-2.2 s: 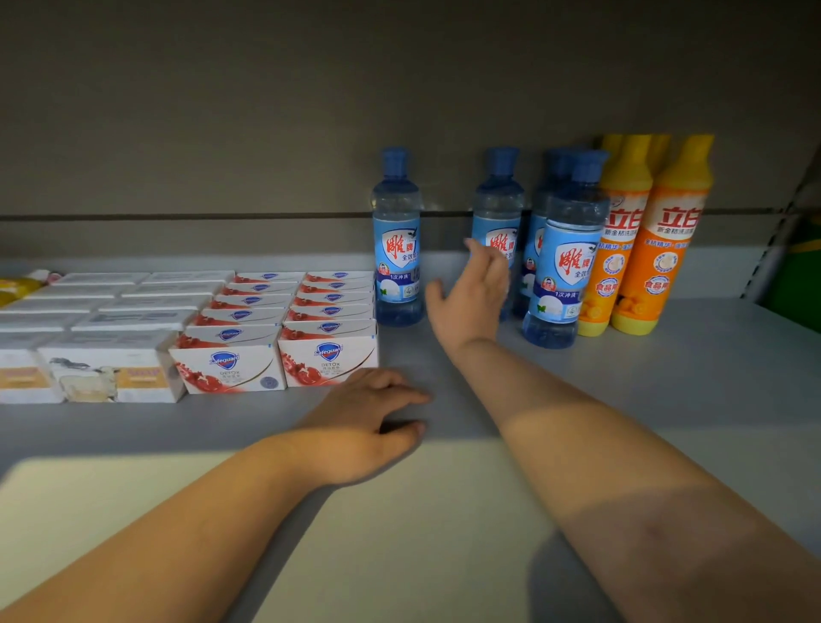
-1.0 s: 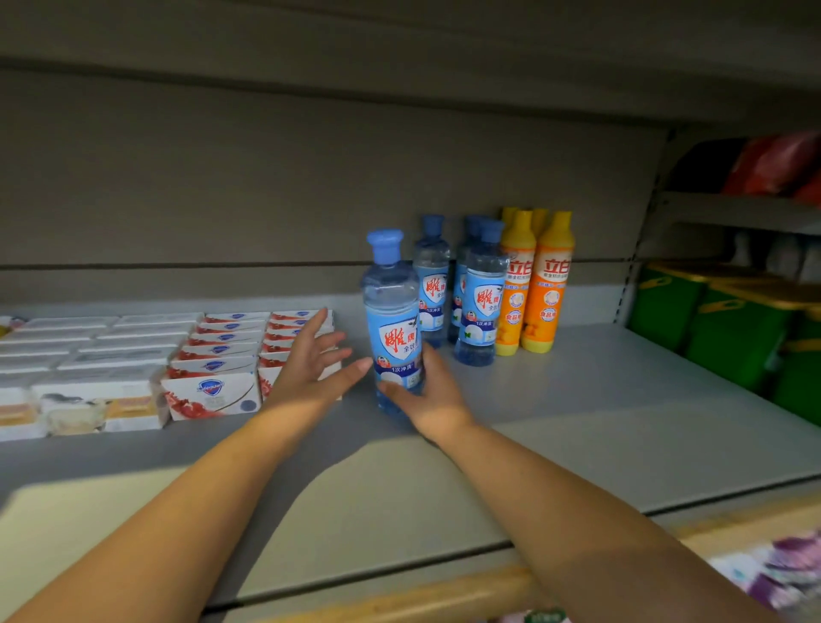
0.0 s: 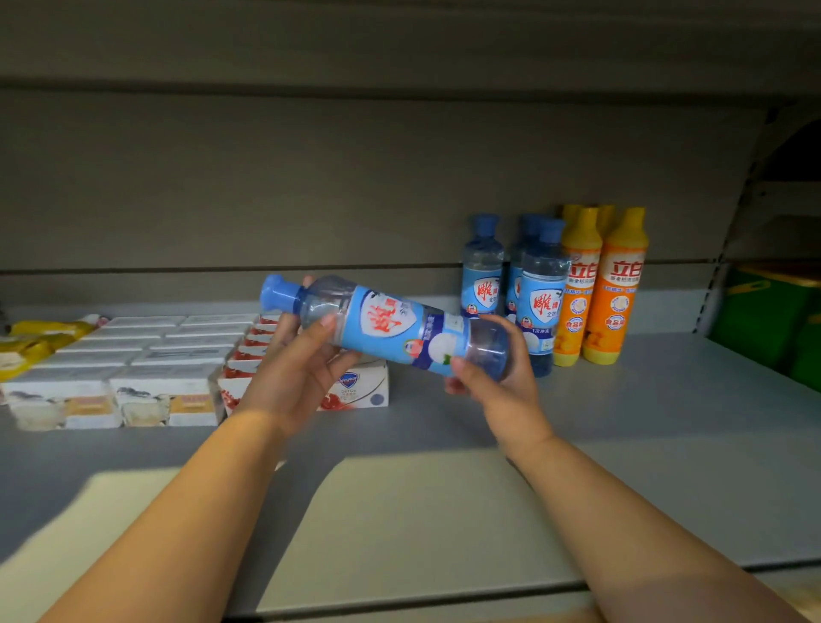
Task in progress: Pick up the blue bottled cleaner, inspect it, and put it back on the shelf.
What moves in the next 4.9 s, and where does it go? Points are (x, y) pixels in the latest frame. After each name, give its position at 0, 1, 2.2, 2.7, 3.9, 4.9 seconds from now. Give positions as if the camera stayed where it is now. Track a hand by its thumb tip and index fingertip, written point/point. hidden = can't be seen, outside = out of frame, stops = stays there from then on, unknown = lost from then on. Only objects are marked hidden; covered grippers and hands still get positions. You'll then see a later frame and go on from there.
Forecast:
blue cleaner bottle: (391, 329) (401, 342) (402, 358) (391, 358) (390, 355) (350, 341)
left hand: (335, 320)/(333, 287) (374, 360)/(343, 309) (342, 323)/(388, 329) (415, 374)/(368, 308) (400, 361)/(348, 300) (352, 317)/(339, 298)
right hand: (442, 359)/(474, 321) (487, 325)/(475, 337) (388, 408)/(446, 302) (413, 395)/(433, 364) (448, 358)/(421, 407) (376, 424)/(386, 350)

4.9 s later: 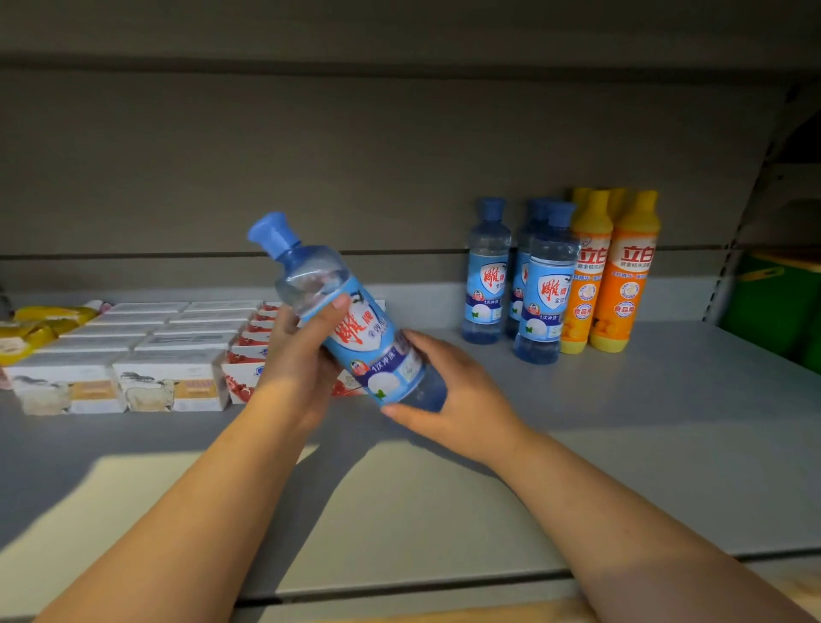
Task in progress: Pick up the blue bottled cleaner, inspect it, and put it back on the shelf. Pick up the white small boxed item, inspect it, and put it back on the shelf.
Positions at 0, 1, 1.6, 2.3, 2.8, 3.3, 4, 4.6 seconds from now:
blue cleaner bottle: (355, 324) (496, 295) (501, 284) stops
white and red soap box: (346, 384) (346, 384) (346, 384) (350, 347) (374, 358) (418, 330) stops
left hand: (357, 300)/(344, 282) (419, 403)/(426, 390) (419, 404)/(426, 395) (367, 396)/(351, 421) (372, 386)/(354, 421) (398, 373)/(377, 304) (370, 323)/(377, 363) (379, 342)/(393, 330)
right hand: (382, 409)/(392, 334) (471, 357)/(500, 327) (482, 337)/(524, 322) (375, 388)/(380, 333) (405, 382)/(407, 364) (443, 350)/(428, 352) (408, 367)/(410, 349) (429, 364)/(419, 333)

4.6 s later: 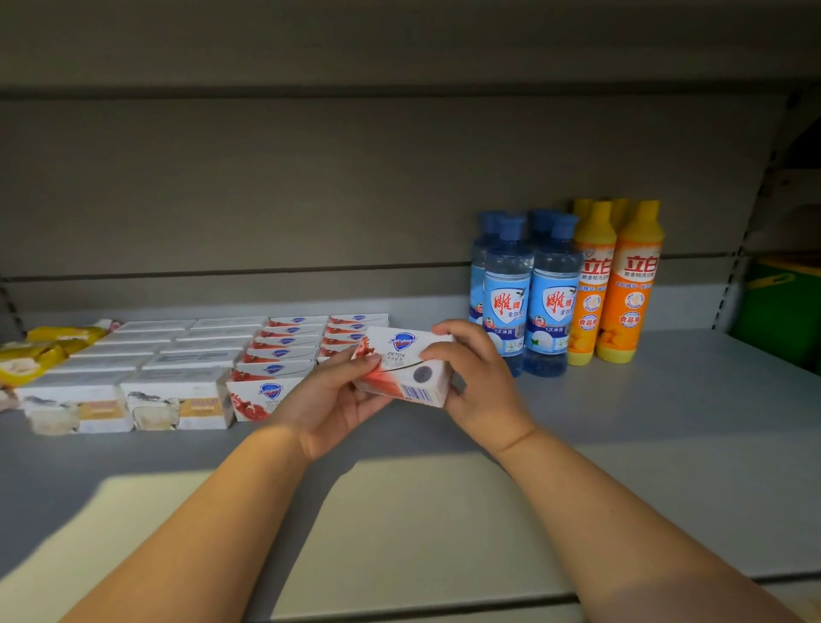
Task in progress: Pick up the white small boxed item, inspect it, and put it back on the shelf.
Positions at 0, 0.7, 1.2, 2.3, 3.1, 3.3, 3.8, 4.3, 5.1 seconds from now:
white and red soap box: (403, 365) (406, 356) (397, 359) (378, 350) (414, 357) (414, 374) (403, 357) (394, 356) (419, 387)
left hand: (381, 359)/(395, 345) (366, 331)/(387, 331) (363, 336)/(378, 334) (354, 318)/(364, 335) (415, 359)/(397, 334) (414, 382)/(400, 325) (369, 338)/(426, 390) (356, 331)/(411, 367) (450, 434)/(426, 326)
right hand: (431, 379)/(420, 348) (427, 387)/(442, 349) (428, 372)/(425, 340) (391, 397)/(407, 336) (432, 345)/(415, 365) (438, 336)/(410, 381) (420, 343)/(425, 354) (404, 385)/(406, 337) (409, 372)/(377, 400)

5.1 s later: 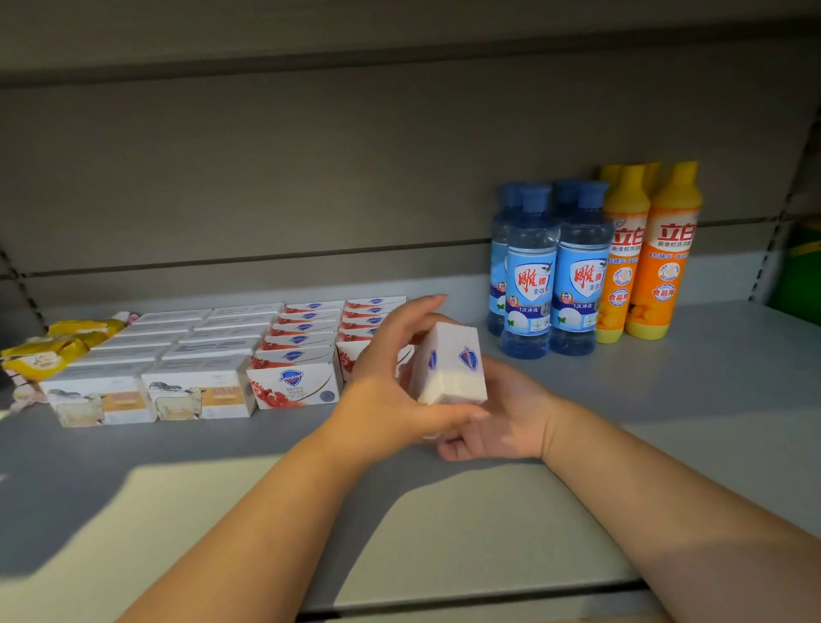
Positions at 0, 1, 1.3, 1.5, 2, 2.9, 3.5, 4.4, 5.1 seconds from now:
white and red soap box: (448, 369) (439, 359) (448, 386) (437, 387) (452, 342) (448, 312) (443, 310) (466, 308) (466, 308)
white and red soap box: (355, 356) (355, 356) (355, 356) (355, 356) (355, 356) (355, 356) (355, 356) (379, 353) (427, 349)
left hand: (483, 417)/(454, 303) (421, 362)/(404, 301) (430, 404)/(415, 334) (434, 405)/(407, 349) (406, 399)/(411, 403) (420, 397)/(419, 390) (420, 392)/(419, 390) (381, 378)/(371, 322) (422, 356)/(403, 344)
right hand: (435, 354)/(402, 384) (452, 350)/(446, 333) (458, 391)/(448, 347) (436, 397)/(423, 344) (460, 343)/(450, 310) (456, 323)/(452, 291) (444, 322)/(456, 297) (449, 387)/(445, 383) (445, 390)/(451, 340)

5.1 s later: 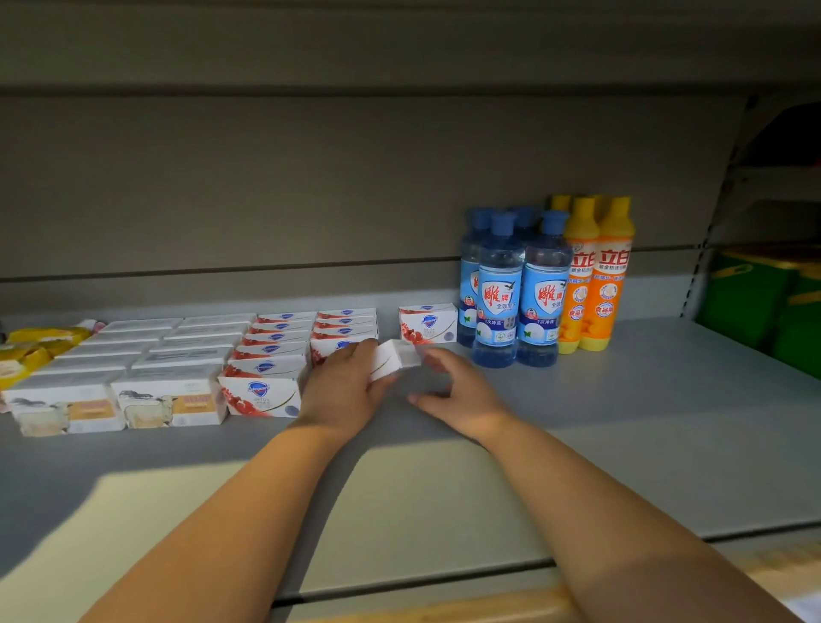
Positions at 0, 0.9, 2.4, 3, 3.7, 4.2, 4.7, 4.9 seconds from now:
white and red soap box: (390, 360) (415, 363) (406, 351) (390, 362) (422, 341) (406, 360) (412, 361) (425, 354)
left hand: (389, 365)/(371, 354) (399, 342)/(395, 326) (388, 340)/(390, 321) (377, 355)/(401, 368) (390, 333)/(391, 364) (377, 318)/(403, 345) (423, 373)/(429, 407) (401, 384)/(420, 411)
right hand: (410, 397)/(416, 350) (430, 335)/(418, 372) (413, 357)/(414, 345) (382, 381)/(397, 321) (420, 329)/(432, 325) (401, 389)/(403, 313) (386, 384)/(404, 328) (412, 332)/(412, 333)

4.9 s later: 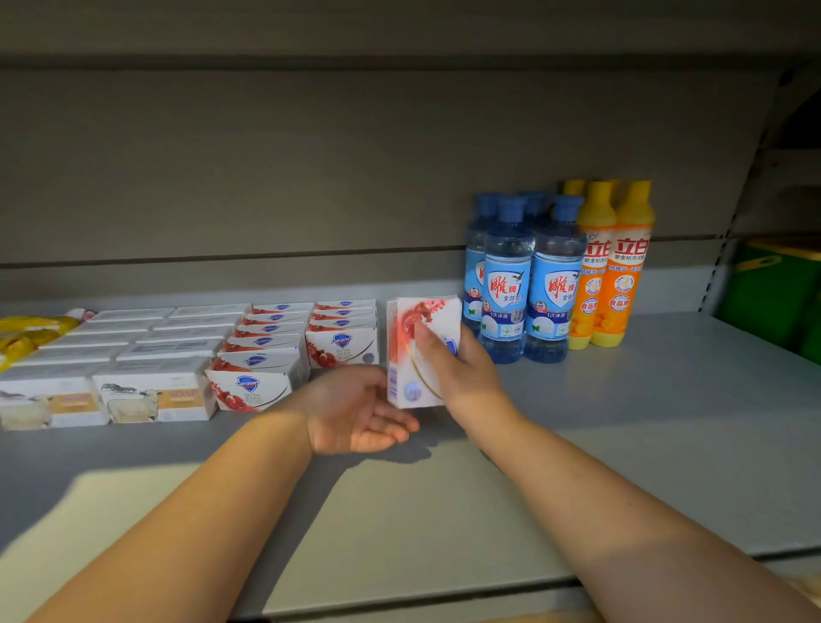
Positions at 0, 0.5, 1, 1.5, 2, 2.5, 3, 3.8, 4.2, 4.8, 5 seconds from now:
white and red soap box: (423, 351) (413, 377) (417, 372) (411, 376) (407, 333) (413, 324) (425, 315) stops
white and red soap box: (341, 344) (341, 344) (341, 344) (341, 344) (341, 344) (341, 344) (341, 344) (398, 376) (406, 363) (390, 349) (392, 345)
left hand: (398, 381)/(418, 411) (403, 391)/(419, 360) (391, 356)/(386, 366) (384, 411)/(366, 386) (386, 410)/(367, 397) (387, 409)/(372, 395) (388, 410)/(371, 390) (397, 374)/(396, 364) (398, 352)/(394, 340) (369, 330)/(394, 315) (371, 335)/(382, 305)
right hand: (410, 325)/(410, 327) (411, 388)/(405, 345) (423, 365)/(434, 351) (435, 380)/(426, 325) (436, 340)/(416, 304) (440, 337)/(426, 297) (371, 347)/(367, 305) (424, 374)/(419, 358) (415, 362)/(415, 360) (422, 366)/(410, 335) (419, 378)/(409, 330)

